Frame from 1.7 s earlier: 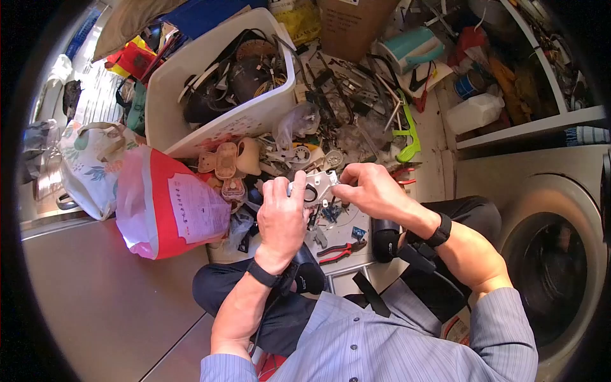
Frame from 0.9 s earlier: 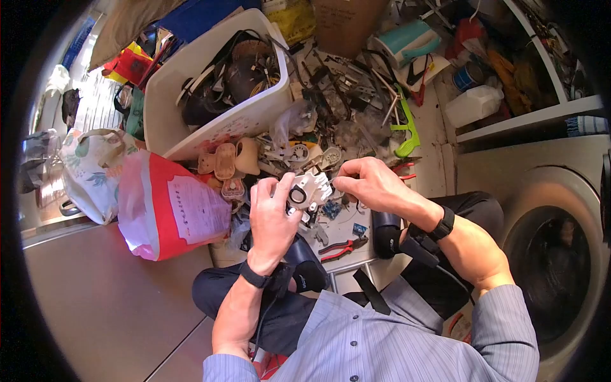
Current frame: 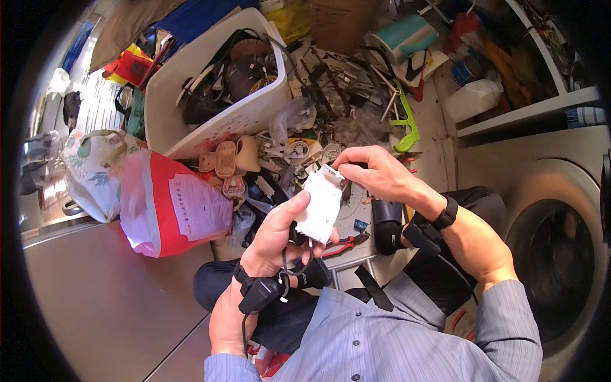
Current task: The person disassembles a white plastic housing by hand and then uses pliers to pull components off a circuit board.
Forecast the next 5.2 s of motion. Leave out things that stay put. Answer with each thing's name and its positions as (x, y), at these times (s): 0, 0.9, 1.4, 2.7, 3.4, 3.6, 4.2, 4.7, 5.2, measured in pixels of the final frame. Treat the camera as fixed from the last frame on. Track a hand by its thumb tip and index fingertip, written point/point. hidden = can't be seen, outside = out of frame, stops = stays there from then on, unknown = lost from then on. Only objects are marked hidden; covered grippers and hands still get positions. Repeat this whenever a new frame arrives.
white plastic housing: (320, 204) (316, 211) (309, 212) (282, 189) (309, 200) (319, 210) (305, 188) (301, 203) (298, 204)
red-handled needle-nose pliers: (407, 166) (407, 166) (407, 166) (407, 166) (407, 166) (407, 166) (407, 166) (376, 164) (379, 176)
small narrow circuit board: (331, 174) (326, 183) (312, 187) (269, 165) (302, 187) (313, 196) (308, 171) (307, 181) (300, 181)
round black component with wires: (297, 234) (293, 240) (294, 240) (271, 228) (308, 224) (318, 230) (326, 213) hidden hidden
left hand: (300, 191)/(330, 211) (294, 191)/(330, 205) (285, 192)/(318, 202) (272, 202)/(283, 193) (311, 211)/(314, 209) (319, 218)/(321, 216) (306, 192)/(304, 190) (300, 203)/(302, 183) (297, 201)/(304, 185)
right hand: (342, 170)/(336, 169) (328, 183)/(324, 184) (324, 188)/(325, 184) (343, 190)/(345, 198) (367, 191)/(366, 193) (360, 220)/(363, 220) (360, 228)/(361, 227) (393, 171)/(392, 165) (391, 185)/(395, 177)

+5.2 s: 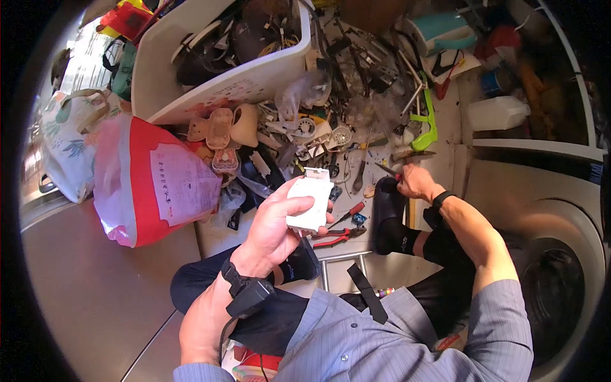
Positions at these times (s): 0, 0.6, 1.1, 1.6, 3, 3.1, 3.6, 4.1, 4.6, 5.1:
white plastic housing: (310, 202) (302, 235) (313, 237) (329, 243) (308, 275) (306, 283) (312, 294) (322, 302) (340, 304) (348, 303)
red-handled needle-nose pliers: (397, 176) (399, 235) (394, 223) (387, 235) (396, 258) (395, 262) (373, 279) (395, 265) (416, 268) (427, 266)
small narrow circuit board: (317, 174) (310, 195) (316, 188) (327, 198) (347, 177) (343, 180) (318, 225) (337, 243) (357, 252) (364, 251)
left hand: (312, 200)/(319, 179) (300, 236)/(318, 198) (317, 234)/(330, 199) (337, 241)/(339, 208) (309, 244)/(325, 224) (319, 250)/(329, 247) (331, 254)/(338, 239) (338, 257)/(341, 266) (355, 262)/(354, 269) (363, 265)/(358, 264)
right hand: (401, 183)/(405, 175) (393, 221)/(396, 216) (415, 187)/(415, 152) (409, 194)/(409, 171) (377, 239)/(382, 246) (377, 242)/(383, 247) (372, 256)/(372, 247) (365, 251)/(363, 246) (370, 259)/(368, 254) (375, 260)/(373, 254)

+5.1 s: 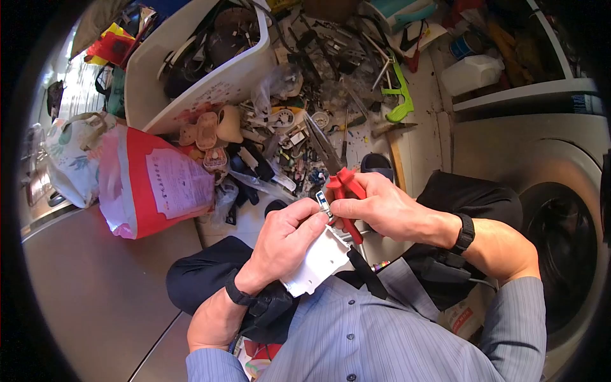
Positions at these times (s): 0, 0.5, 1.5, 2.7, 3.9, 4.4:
red-handled needle-nose pliers: (339, 175) (343, 172) (346, 172) (346, 180) (341, 178) (340, 189)
right hand: (332, 209)/(334, 207) (334, 214)/(333, 207) (335, 211)/(337, 205) (339, 209)/(342, 212) (334, 209)/(335, 214) (331, 224)/(324, 210)

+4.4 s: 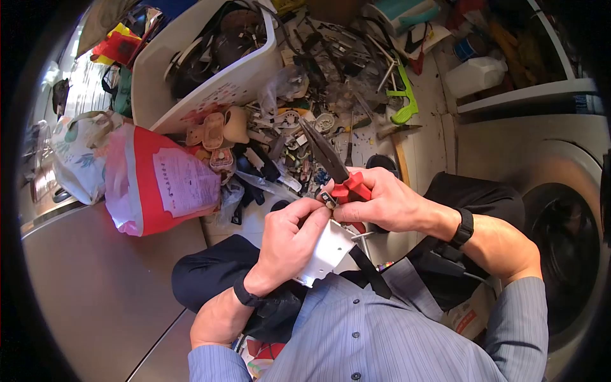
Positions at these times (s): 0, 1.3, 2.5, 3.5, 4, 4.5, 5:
white plastic housing: (325, 252) (325, 269) (293, 249) (317, 242) (311, 239) (320, 233) (299, 200)
red-handled needle-nose pliers: (346, 181) (339, 189) (362, 130) (338, 157) (348, 149) (351, 143) (367, 120)
small narrow circuit board: (327, 201) (333, 212) hidden (330, 184) (321, 178) (322, 176) (289, 160)
left hand: (325, 212)/(325, 213) (335, 221)/(344, 227) (299, 201)/(309, 202) (332, 189)/(334, 200) (308, 179)/(322, 189) (317, 183)/(322, 185) (285, 166)/(284, 153)
right hand: (337, 216)/(330, 203) (341, 226)/(326, 198) (349, 161)/(356, 156) (340, 205)/(337, 185) (338, 185)/(333, 179) (341, 182)/(336, 176) (351, 153)/(337, 153)

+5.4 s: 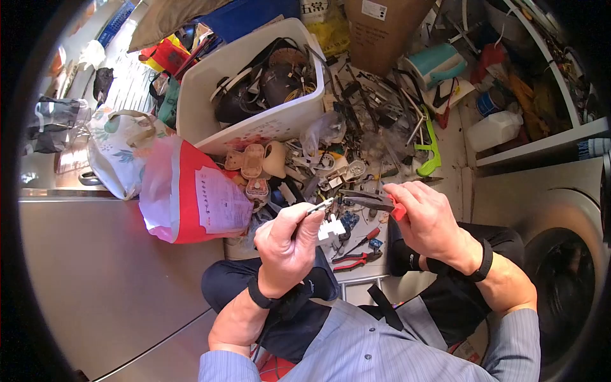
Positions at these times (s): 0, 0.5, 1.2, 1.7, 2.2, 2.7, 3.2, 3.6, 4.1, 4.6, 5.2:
white plastic housing: (328, 232) (328, 246) (319, 266) (323, 262) (324, 265) (326, 264) (329, 266) (323, 262) (344, 241) hidden hidden
red-handled needle-nose pliers: (387, 203) (383, 209) (375, 245) (366, 247) (364, 251) (366, 247) (363, 254) (363, 246) (415, 207) (456, 176) (461, 176)
small narrow circuit board: (322, 205) (321, 212) (327, 228) (325, 216) (320, 216) (320, 206) hidden hidden hidden hidden hidden
left hand: (322, 213)/(313, 208) (321, 215)/(317, 215) (312, 223)/(320, 220) (308, 212)/(316, 212) (308, 216)/(317, 210) (318, 223)/(319, 213) (324, 229)/(321, 224) (311, 210)/(322, 221) (360, 209)/(360, 208) (387, 170)/(388, 167) (385, 168)/(383, 169)
right hand: (400, 214)/(390, 189) (395, 206)/(396, 185) (372, 263)/(381, 257) (357, 266)/(364, 273) (360, 271)/(368, 283) (368, 265)/(375, 284) (361, 272)/(369, 283) (369, 261)/(378, 261) (429, 218)/(432, 214) (466, 192)/(471, 181) (470, 193)/(474, 178)

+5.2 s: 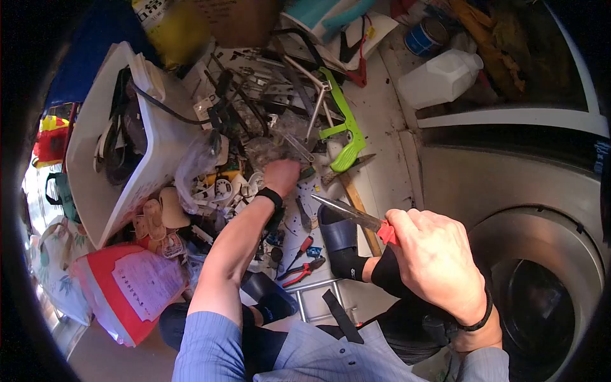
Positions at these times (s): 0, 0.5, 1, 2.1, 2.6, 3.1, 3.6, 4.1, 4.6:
white plastic housing: hidden (280, 257) outside (196, 363) (129, 324) (100, 307) (97, 305) (108, 291) (115, 299)
red-handled needle-nose pliers: (379, 227) (360, 226) outside (141, 331) (155, 319) (153, 286) (144, 266) (154, 271) (166, 276)
small narrow circuit board: hidden (286, 200) (177, 373) hidden hidden hidden hidden hidden hidden
left hand: (292, 172)/(290, 173) (293, 211)/(294, 215) (192, 378)/(201, 378) (191, 364)/(191, 334) (126, 323)/(134, 322) (99, 310)/(108, 300) (99, 306)/(106, 300) (107, 290)/(109, 285) (117, 298)/(117, 289)
right hand: (399, 252)/(403, 231) (366, 253)/(372, 239) outside (160, 354)/(162, 336) (164, 337)/(162, 319) (182, 296)/(149, 277) (172, 272)/(137, 247) (178, 282)/(174, 276) (189, 289)/(179, 279)

